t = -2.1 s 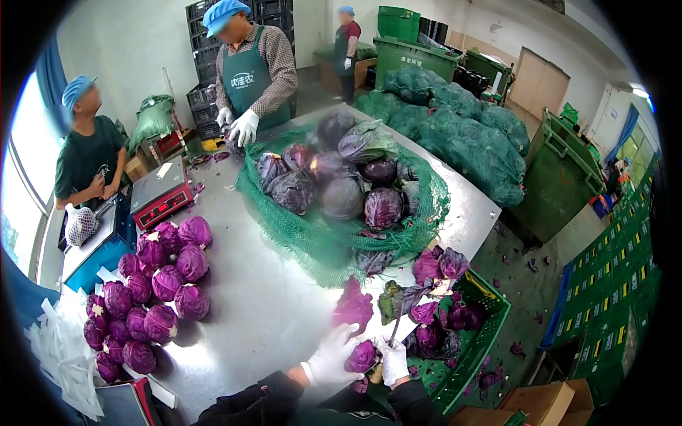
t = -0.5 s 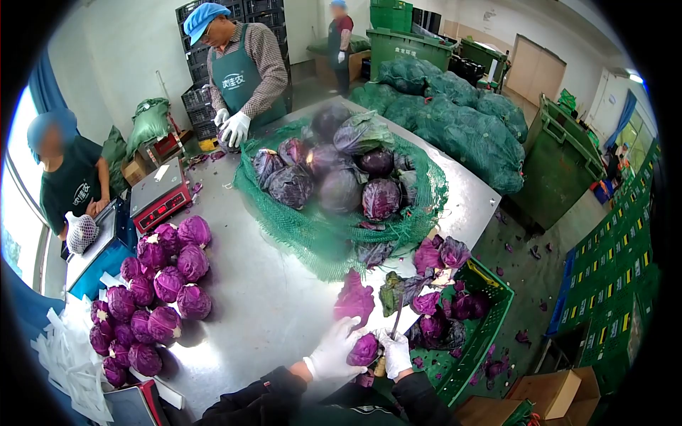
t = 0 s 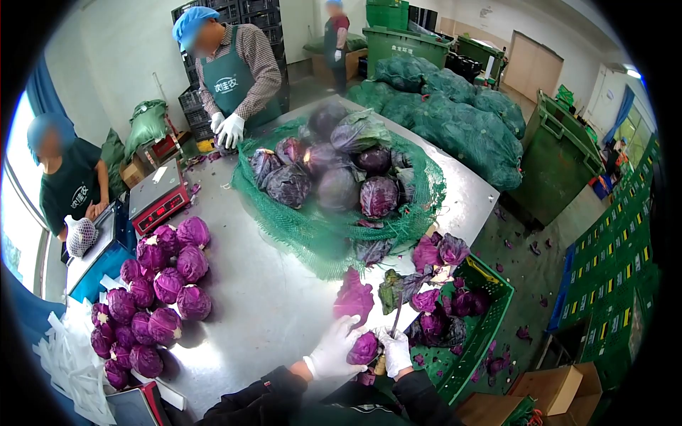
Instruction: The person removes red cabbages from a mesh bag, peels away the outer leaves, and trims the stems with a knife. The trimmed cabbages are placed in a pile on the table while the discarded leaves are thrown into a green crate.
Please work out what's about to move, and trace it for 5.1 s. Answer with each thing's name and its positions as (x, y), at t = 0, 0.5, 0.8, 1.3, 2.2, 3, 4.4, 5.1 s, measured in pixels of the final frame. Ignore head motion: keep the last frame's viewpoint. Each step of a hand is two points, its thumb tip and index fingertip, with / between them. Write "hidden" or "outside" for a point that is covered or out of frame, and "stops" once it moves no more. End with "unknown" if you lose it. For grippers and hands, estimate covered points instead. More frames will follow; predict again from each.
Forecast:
peeled red cabbage: (362, 348) (363, 348) (363, 348) (363, 348) (363, 350) hidden (309, 320) (240, 333)
wooden-handled knife: (394, 330) (394, 330) (394, 330) (394, 330) (395, 331) (394, 331) (382, 322) (274, 329)
right hand: (377, 330)/(375, 331) (378, 330)/(375, 332) (378, 330)/(376, 332) (377, 330)/(376, 332) (376, 330)/(376, 332) (378, 332)/(376, 333) (365, 323)/(362, 324) (260, 348)/(259, 334)

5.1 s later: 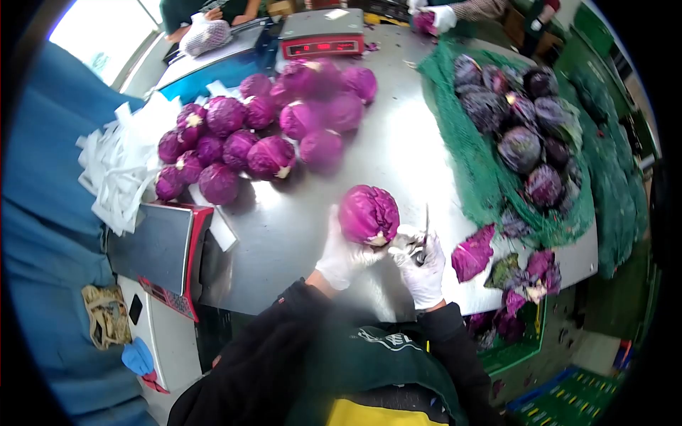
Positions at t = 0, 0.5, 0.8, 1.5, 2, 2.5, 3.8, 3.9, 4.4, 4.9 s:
peeled red cabbage: (369, 215) (322, 173) (258, 101) (294, 97) hidden hidden hidden hidden hidden hidden
wooden-handled knife: (424, 241) (376, 251) (437, 230) (522, 312) (466, 364) (470, 375) (534, 317) (526, 321) (520, 327) (494, 330)
dark red cabbage: (543, 186) (543, 186) (543, 186) (543, 186) (543, 186) (543, 186) (527, 249) (514, 278) (486, 306) (471, 313)
bunch of green and purple leaf scraps: (519, 278) (519, 278) (519, 278) (530, 324) hidden hidden hidden hidden hidden hidden
left hand: (336, 207)/(382, 210) (293, 161)/(303, 155) (275, 104)/(248, 90) (309, 114)/(287, 86) (466, 336)/(487, 317) (543, 191)/(546, 180) (522, 276)/(542, 231) (504, 299)/(534, 263) (470, 328)/(509, 288) (462, 337)/(493, 299)
right hand: (393, 249)/(404, 234) (363, 250)/(369, 244) (433, 217)/(423, 211) (542, 309)/(539, 303) (479, 356)/(478, 357) (473, 370)/(471, 367) (509, 319)/(531, 316) (512, 309)/(542, 307) (512, 324)/(517, 326) (486, 325)/(494, 321)

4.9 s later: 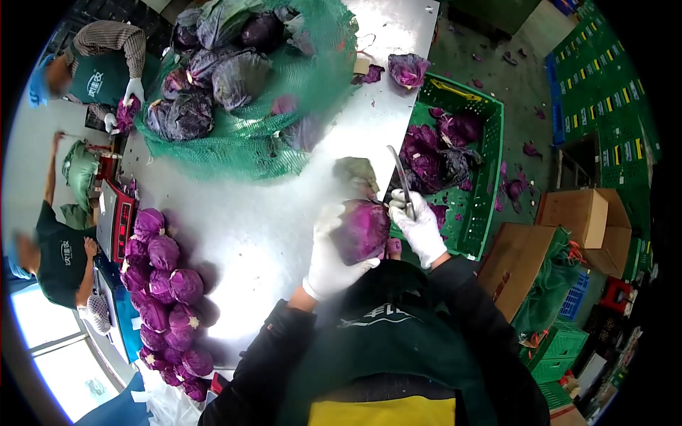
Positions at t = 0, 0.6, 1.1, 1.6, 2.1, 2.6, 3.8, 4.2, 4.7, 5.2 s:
wooden-handled knife: (407, 199) (412, 219) (392, 234) (388, 238) (370, 223) (380, 213) (475, 181) (611, 102) (494, 169) (417, 182)
dark red cabbage: (359, 230) (356, 234) (352, 233) (357, 232) (336, 238) (344, 213) (431, 206) hidden hidden hidden
left hand: (374, 259)/(337, 215) (368, 264)/(330, 214) (361, 262)/(327, 212) (365, 261)/(340, 212) (341, 270)/(310, 223) (345, 226)/(322, 200) (430, 199)/(432, 188) outside (379, 137)/(382, 111) (187, 124)/(184, 120)
right hand: (392, 209)/(395, 194) (405, 237)/(405, 218) (392, 254)/(392, 236) (388, 251)/(395, 244) (370, 243)/(365, 226) (382, 236)/(381, 208) (469, 196)/(456, 200) (619, 96)/(602, 72) (482, 159)/(476, 157) (404, 188)/(398, 185)

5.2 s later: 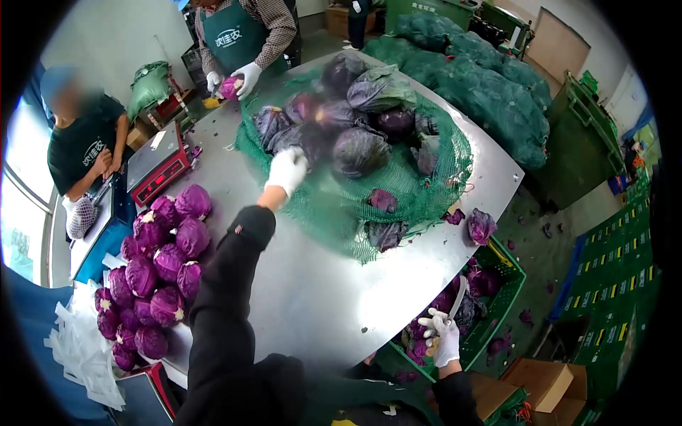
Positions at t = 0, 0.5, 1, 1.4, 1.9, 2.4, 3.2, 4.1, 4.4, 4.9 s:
wooden-handled knife: (449, 317) (450, 323) (444, 330) (449, 338) (447, 289) (452, 295) (419, 343) (409, 322) (408, 315) (425, 316)
grey-leaved red cabbage: (359, 152) (366, 153) (365, 170) (348, 166) (407, 277) (404, 301) (375, 301) (379, 303) stops
left hand: (305, 158)/(301, 151) (365, 126)/(359, 130) (375, 187)/(367, 140) (358, 175)/(332, 142) (407, 289)/(393, 257) (410, 315)/(413, 275) (389, 319)/(387, 282) (397, 308)/(390, 283) (396, 318)/(393, 285) (376, 309)/(379, 282)
right hand: (438, 317)/(434, 313) (436, 325)/(433, 321) (432, 329)/(430, 325) (436, 339)/(434, 335) (421, 294)/(448, 277) (438, 302)/(443, 295) (413, 348)/(423, 335) (410, 334)/(412, 326) (406, 327)/(409, 319) (419, 319)/(426, 302)

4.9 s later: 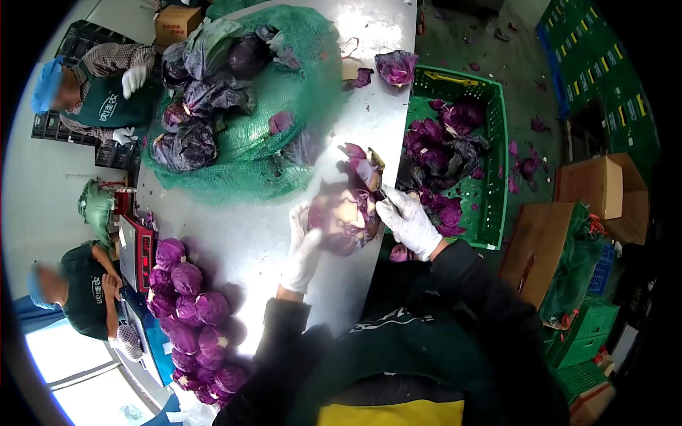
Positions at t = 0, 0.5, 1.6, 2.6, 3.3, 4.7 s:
wooden-handled knife: (385, 198) (402, 188) (410, 151) (413, 169) (368, 202) (378, 199)
grey-leaved red cabbage: (343, 218) (354, 205) (351, 209) (339, 216) stops
left hand: (320, 229)/(310, 200) (341, 200)/(329, 176) (336, 194)/(337, 171) (317, 221)/(306, 200) (338, 213)/(318, 191) (349, 231)/(314, 205)
right hand: (379, 207)/(378, 183) (403, 195)/(397, 185) (402, 159)/(404, 143) (394, 168)/(401, 167) (363, 210)/(366, 195) (366, 209)/(371, 184)

